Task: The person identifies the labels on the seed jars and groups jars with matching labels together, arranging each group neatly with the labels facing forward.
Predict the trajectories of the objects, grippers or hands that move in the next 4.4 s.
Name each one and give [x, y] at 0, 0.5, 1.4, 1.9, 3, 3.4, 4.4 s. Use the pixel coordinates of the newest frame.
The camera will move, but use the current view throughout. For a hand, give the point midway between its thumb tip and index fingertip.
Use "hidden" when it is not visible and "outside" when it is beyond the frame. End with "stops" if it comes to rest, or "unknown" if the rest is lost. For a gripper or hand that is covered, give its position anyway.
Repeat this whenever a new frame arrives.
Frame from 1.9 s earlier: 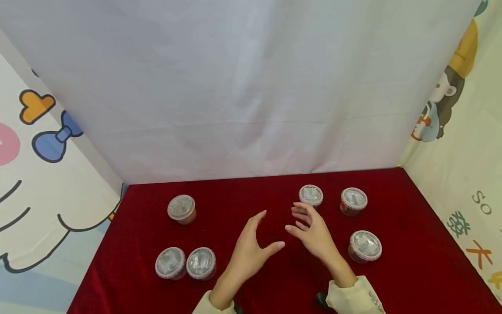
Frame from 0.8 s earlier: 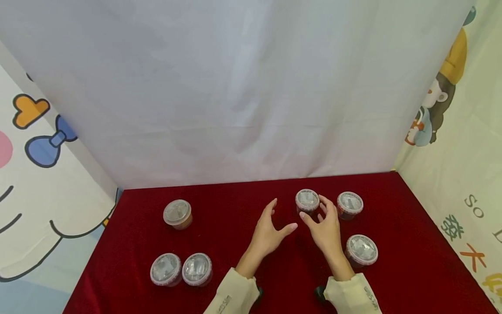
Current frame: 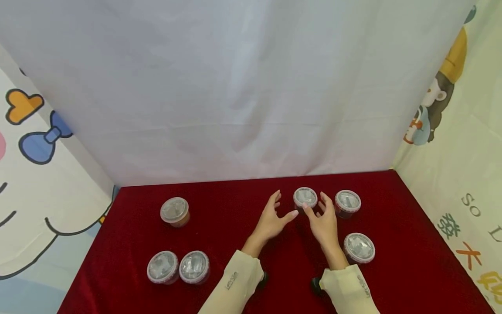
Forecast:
seed jar with red label: [305, 201] [305, 201] [305, 201] [303, 201] [285, 207] [284, 210] [278, 219]
left hand: [282, 198] [285, 196] [292, 196] [290, 197] [276, 199] [271, 203] [269, 207]
right hand: [306, 196] [308, 195] [305, 197] [302, 197] [287, 199] [284, 200] [280, 205]

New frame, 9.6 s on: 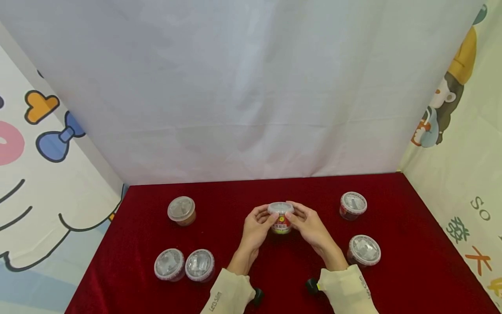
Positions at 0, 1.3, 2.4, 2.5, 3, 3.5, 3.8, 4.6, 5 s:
seed jar with red label: [281, 218] [273, 204] stops
left hand: [270, 206] [263, 196] [262, 199] [262, 199] [262, 198] [269, 196] [276, 199] [301, 215] [310, 221]
right hand: [281, 204] [273, 194] [274, 197] [275, 197] [278, 195] unknown

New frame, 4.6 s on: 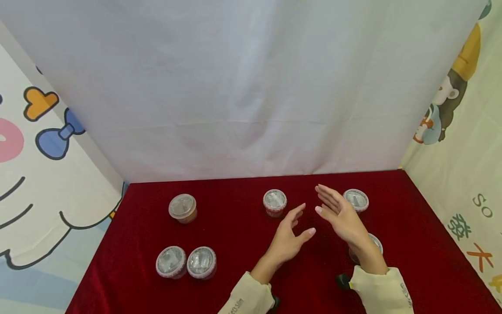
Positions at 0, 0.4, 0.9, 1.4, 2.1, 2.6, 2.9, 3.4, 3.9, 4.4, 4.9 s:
seed jar with yellow label: [368, 248] [368, 248] [368, 248] [368, 248] [368, 248] [366, 248] [366, 247] [352, 241] [332, 231] [315, 227] [307, 229]
left hand: [303, 213] [311, 219] [321, 225] [334, 232] [345, 234] [351, 238] [351, 238] [336, 231] [320, 220] [304, 215] [298, 214]
right hand: [309, 193] [321, 199] [338, 208] [354, 215] [357, 234] [354, 240] [355, 239] [343, 231] [328, 219] [314, 213] [306, 212]

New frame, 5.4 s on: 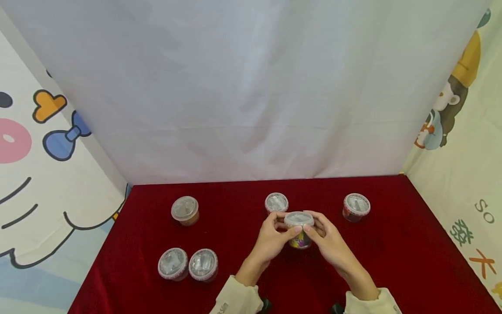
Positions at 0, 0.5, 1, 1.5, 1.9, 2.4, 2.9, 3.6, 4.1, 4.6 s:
seed jar with yellow label: [299, 230] [294, 228] [291, 227] [287, 227] [289, 227] [287, 228] [286, 227] [282, 230] stops
left hand: [290, 217] [285, 215] [280, 213] [277, 213] [277, 213] [277, 214] stops
right hand: [298, 214] [294, 212] [289, 212] [288, 212] [288, 211] [287, 212] [286, 212] [282, 214] stops

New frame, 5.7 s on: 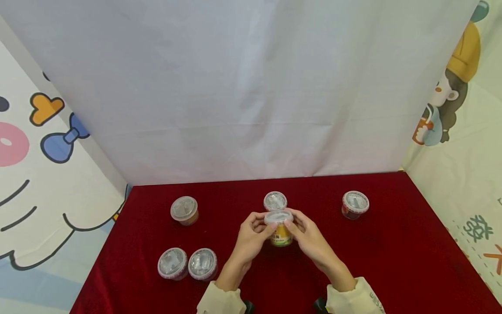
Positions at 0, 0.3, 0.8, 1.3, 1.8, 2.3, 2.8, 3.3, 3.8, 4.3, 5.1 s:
seed jar with yellow label: [279, 228] [280, 228] [279, 229] [280, 229] [280, 230] [274, 226] [263, 216] [244, 210] [229, 205] [222, 204] [215, 203]
left hand: [270, 215] [270, 215] [271, 215] [270, 215] [269, 216] [264, 211] [253, 204] [234, 198] [221, 195] [215, 197] [209, 198]
right hand: [280, 211] [278, 213] [278, 213] [280, 212] [278, 214] [274, 208] [263, 201] [243, 195] [230, 193] [223, 193] [216, 196]

